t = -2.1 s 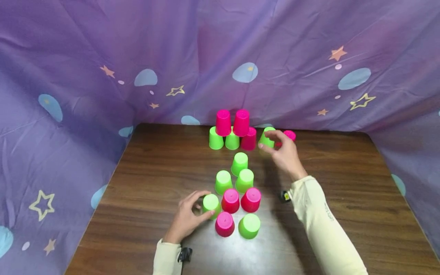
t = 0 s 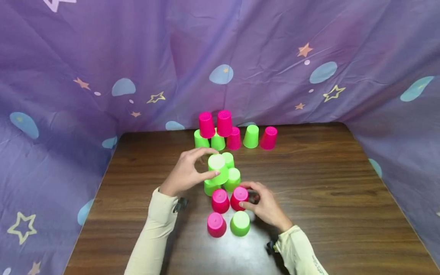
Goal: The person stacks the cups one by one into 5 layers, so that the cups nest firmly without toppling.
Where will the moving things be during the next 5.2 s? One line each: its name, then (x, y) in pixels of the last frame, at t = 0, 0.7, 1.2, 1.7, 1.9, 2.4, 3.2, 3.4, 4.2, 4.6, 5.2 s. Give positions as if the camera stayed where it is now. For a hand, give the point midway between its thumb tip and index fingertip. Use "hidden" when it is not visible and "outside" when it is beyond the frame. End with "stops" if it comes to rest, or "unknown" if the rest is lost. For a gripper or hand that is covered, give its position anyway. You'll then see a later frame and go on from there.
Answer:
green plastic cup: (218, 169) (237, 138) (241, 126) (244, 123) stops
pink plastic cup: (239, 199) (239, 199) (240, 200) (240, 200) (241, 200) (240, 200) (242, 200) (242, 199) (247, 191) (249, 185) (253, 171)
left hand: (225, 163) (246, 130) (250, 119) (254, 117) (253, 117) (253, 115) (248, 111) (244, 110) (225, 129) (221, 152) (221, 174)
right hand: (245, 193) (244, 194) (245, 195) (246, 195) (246, 195) (246, 196) (247, 195) (248, 194) (253, 184) (254, 178) (258, 164)

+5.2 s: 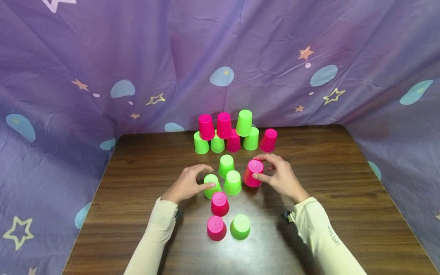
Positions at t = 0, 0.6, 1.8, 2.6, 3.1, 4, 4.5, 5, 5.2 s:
pink plastic cup: (253, 173) (260, 153) (264, 124) stops
green plastic cup: (212, 186) (212, 186) (211, 186) (211, 186) (212, 186) (203, 168) (204, 148) (208, 125) (209, 116)
left hand: (221, 176) (221, 181) (220, 180) (220, 180) (220, 180) (211, 161) (213, 141) (217, 118) (218, 109)
right hand: (259, 167) (266, 147) (270, 116) (267, 116) (268, 116) (282, 122) (266, 163) (248, 211) (246, 218)

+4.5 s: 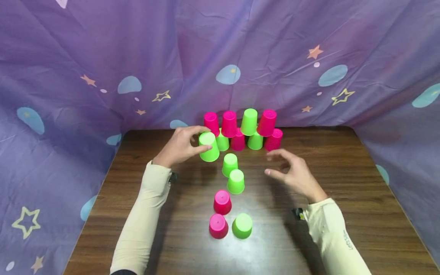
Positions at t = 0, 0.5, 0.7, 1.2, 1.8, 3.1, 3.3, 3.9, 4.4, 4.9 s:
green plastic cup: (208, 147) (213, 124) (214, 115) (217, 105) stops
green plastic cup: (242, 225) (242, 225) (242, 225) (243, 227) (242, 226) (242, 225) (243, 223) (244, 213) (244, 202) (243, 192)
left hand: (217, 140) (222, 116) (223, 107) (227, 98) (229, 99) (219, 98) (213, 102) (206, 142) (220, 179) (216, 193)
right hand: (271, 163) (251, 211) (249, 218) (248, 223) (247, 223) (247, 221) (248, 219) (250, 208) (250, 198) (249, 188)

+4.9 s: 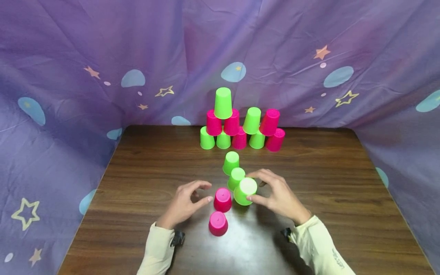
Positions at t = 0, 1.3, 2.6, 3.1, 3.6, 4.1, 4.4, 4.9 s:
green plastic cup: (245, 191) (244, 139) (243, 101) (243, 101) (244, 102) (255, 104) stops
left hand: (218, 191) (225, 217) (225, 218) (225, 217) (226, 218) (227, 220) (229, 220) (232, 212)
right hand: (251, 187) (252, 132) (252, 94) (250, 94) (257, 93) (270, 100) (271, 115) (258, 147)

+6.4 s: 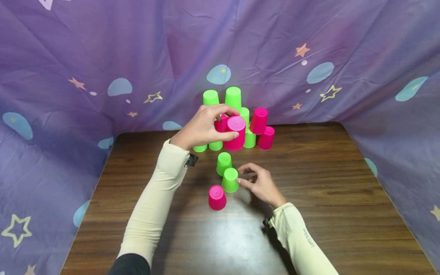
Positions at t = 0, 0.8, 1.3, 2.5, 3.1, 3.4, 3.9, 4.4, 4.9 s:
pink plastic cup: (234, 134) (255, 106) (256, 100) stops
green plastic cup: (230, 180) (230, 180) (229, 180) (228, 181) (229, 181) (229, 182) (228, 181) (232, 176) (234, 172)
left hand: (244, 126) (264, 99) (267, 94) (261, 95) (262, 95) (263, 94) (263, 88) (250, 82) (220, 98)
right hand: (244, 174) (242, 178) (241, 177) (238, 176) (236, 176) (234, 176) (234, 175) (238, 170) (240, 165)

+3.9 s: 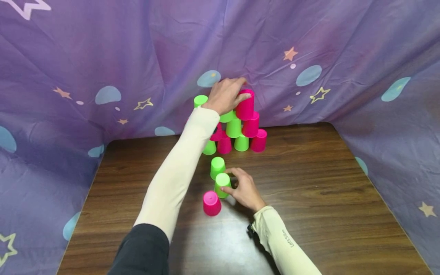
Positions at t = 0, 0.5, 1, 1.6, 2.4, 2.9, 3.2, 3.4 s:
green plastic cup: (223, 186) (226, 181) (228, 176) (228, 169) (227, 143) (230, 112) (232, 94) (236, 84)
left hand: (254, 92) (240, 86) (211, 103) (204, 148) (220, 193) (221, 196) stops
right hand: (228, 179) (232, 175) (234, 169) (233, 161) (233, 134) (237, 103) (240, 85) (243, 76)

